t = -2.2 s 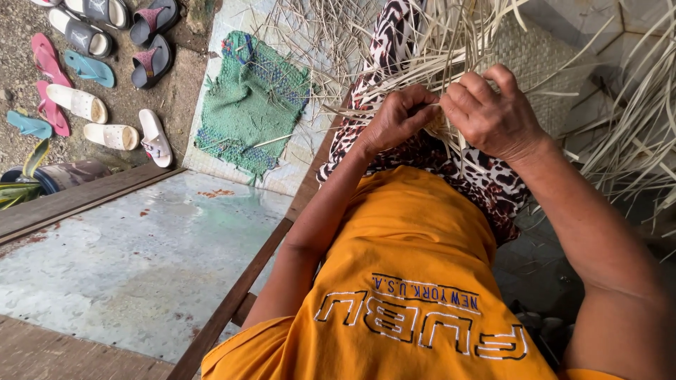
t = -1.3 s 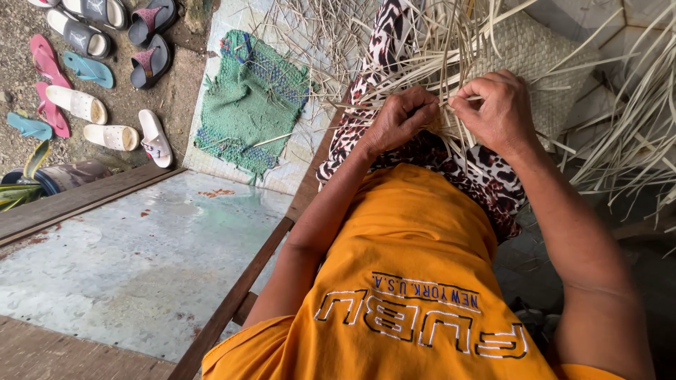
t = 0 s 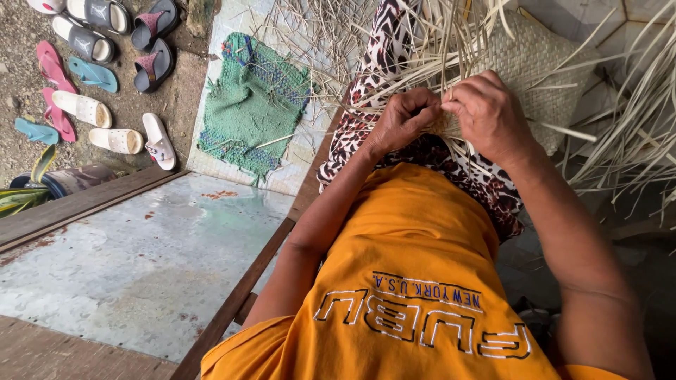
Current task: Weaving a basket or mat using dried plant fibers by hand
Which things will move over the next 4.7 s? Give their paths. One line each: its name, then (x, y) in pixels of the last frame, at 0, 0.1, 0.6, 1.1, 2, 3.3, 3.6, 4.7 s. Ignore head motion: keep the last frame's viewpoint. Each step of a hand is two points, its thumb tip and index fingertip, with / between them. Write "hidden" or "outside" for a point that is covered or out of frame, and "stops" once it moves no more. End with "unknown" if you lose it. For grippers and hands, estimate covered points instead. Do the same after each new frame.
partly woven straw basket with loose strands: (507, 80) (506, 83) (505, 80) (511, 82) (517, 86) (519, 93) stops
left hand: (438, 106)/(438, 116) (440, 107)/(441, 115) (438, 106)/(439, 114) (441, 106)/(445, 109) (448, 108)/(448, 119) (453, 113)/(453, 120) (453, 112)/(452, 120) (455, 118)/(456, 123)
right hand: (448, 106)/(453, 103) (445, 100)/(454, 96) (445, 105)/(451, 99) (452, 111)/(452, 111) (457, 105)/(464, 104) (467, 94)/(471, 89) (459, 117)/(466, 94) (461, 127)/(456, 131)

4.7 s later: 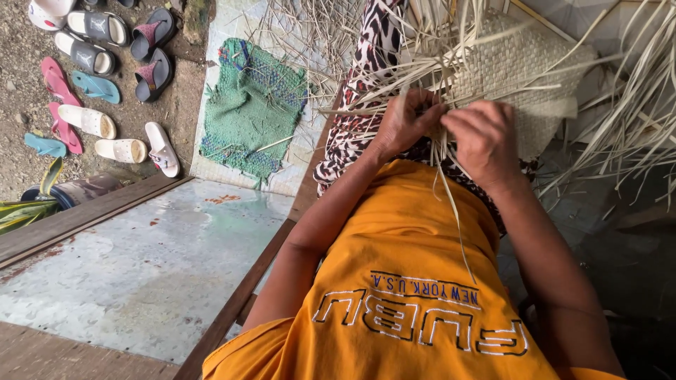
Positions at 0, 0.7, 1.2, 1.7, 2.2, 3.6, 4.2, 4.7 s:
partly woven straw basket with loose strands: (503, 80) (514, 85) (520, 88) (516, 77) (514, 67) (506, 82) (497, 84) (495, 91)
left hand: (444, 110)/(446, 115) (441, 115)/(446, 111) (451, 109)/(448, 107) (450, 98)/(446, 98) (444, 99)/(447, 101) (439, 107)/(431, 117) (429, 110)/(434, 117) (426, 112)/(433, 120)
right hand: (451, 119)/(447, 123) (444, 113)/(454, 107) (458, 100)/(466, 104) (455, 96)/(463, 106) (458, 111)/(454, 108) (499, 94)/(499, 109) (447, 108)/(448, 111) (487, 120)/(492, 110)

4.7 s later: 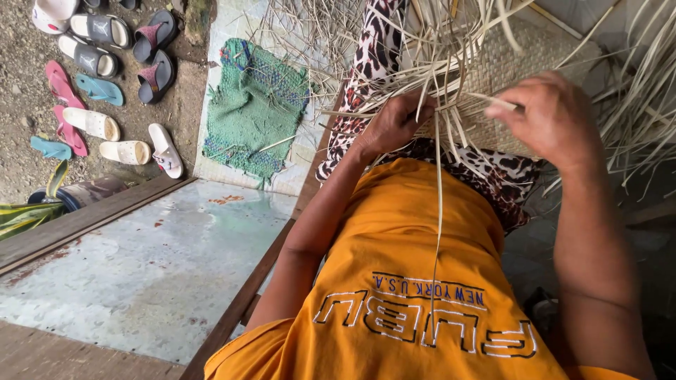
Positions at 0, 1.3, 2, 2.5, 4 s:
partly woven straw basket with loose strands: (499, 87) (506, 92) (515, 90) (507, 72) (487, 75)
left hand: (429, 109)/(435, 117) (436, 118)/(437, 121) (438, 125)/(441, 123) (428, 105)/(426, 112) (433, 106)/(432, 114)
right hand: (491, 116)/(496, 106) (448, 128)/(442, 114) (446, 110)/(443, 106) (443, 90)/(430, 87) (447, 88)/(446, 88)

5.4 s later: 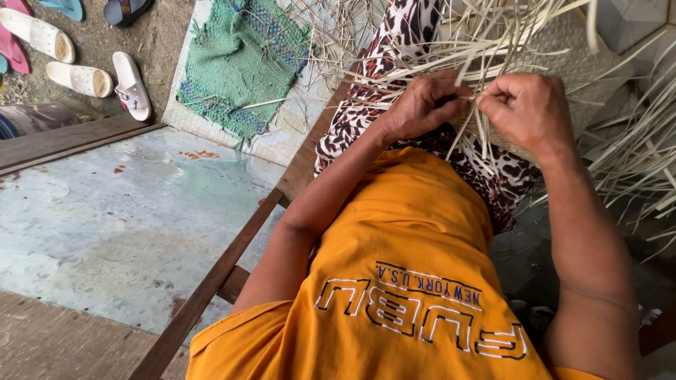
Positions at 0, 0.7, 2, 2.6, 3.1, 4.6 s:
partly woven straw basket with loose strands: (518, 78) (536, 91) (544, 86) (538, 91) (549, 91) (539, 101)
left hand: (466, 103)/(473, 98) (471, 96)/(470, 103) (477, 87)/(482, 90) (473, 92)/(473, 88) (468, 97)/(467, 105) (471, 111)/(469, 116)
right hand: (484, 98)/(487, 103) (559, 89)/(567, 103) (464, 114)/(468, 115) (568, 97)/(572, 80) (484, 100)/(477, 95) (465, 115)/(479, 95)

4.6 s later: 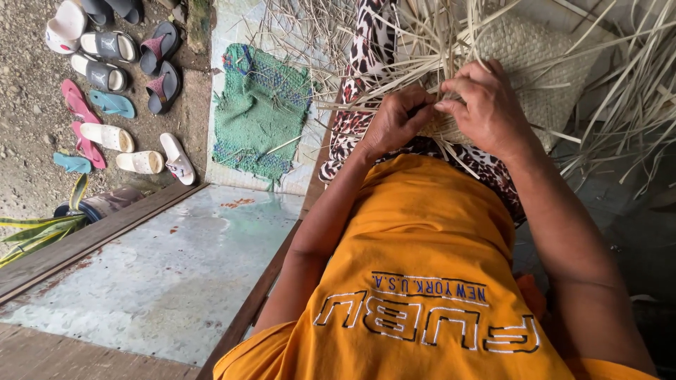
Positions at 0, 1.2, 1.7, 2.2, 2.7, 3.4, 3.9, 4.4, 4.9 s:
partly woven straw basket with loose strands: (503, 80) (506, 77) (507, 79) (508, 81) (508, 81) (495, 56) (507, 85) (508, 75) (513, 73)
left hand: (436, 108)/(436, 113) (440, 104)/(432, 115) (441, 102)/(439, 109) (438, 105)/(440, 116) (450, 97)/(446, 106) (430, 63)/(412, 81) (447, 88)/(426, 104) (458, 84)/(453, 86) (456, 87)/(454, 84)
right hand: (439, 112)/(447, 90) (447, 89)/(460, 87) (457, 99)/(457, 90) (446, 99)/(454, 93) (449, 118)/(447, 123) outside (665, 43)/outside (560, 99)/(544, 102) (470, 87)/(461, 81)

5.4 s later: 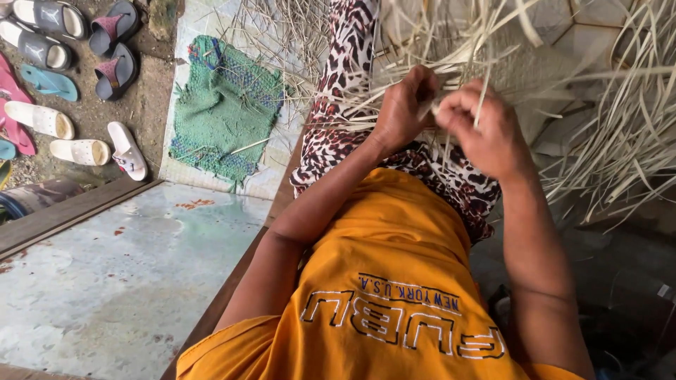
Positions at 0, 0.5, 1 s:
partly woven straw basket with loose strands: (491, 90) (492, 76) (490, 75)
left hand: (430, 98)/(433, 89) (425, 112)/(426, 97) (416, 106)/(424, 90)
right hand: (440, 113)/(446, 121) (447, 101)/(450, 99) (436, 106)/(445, 92)

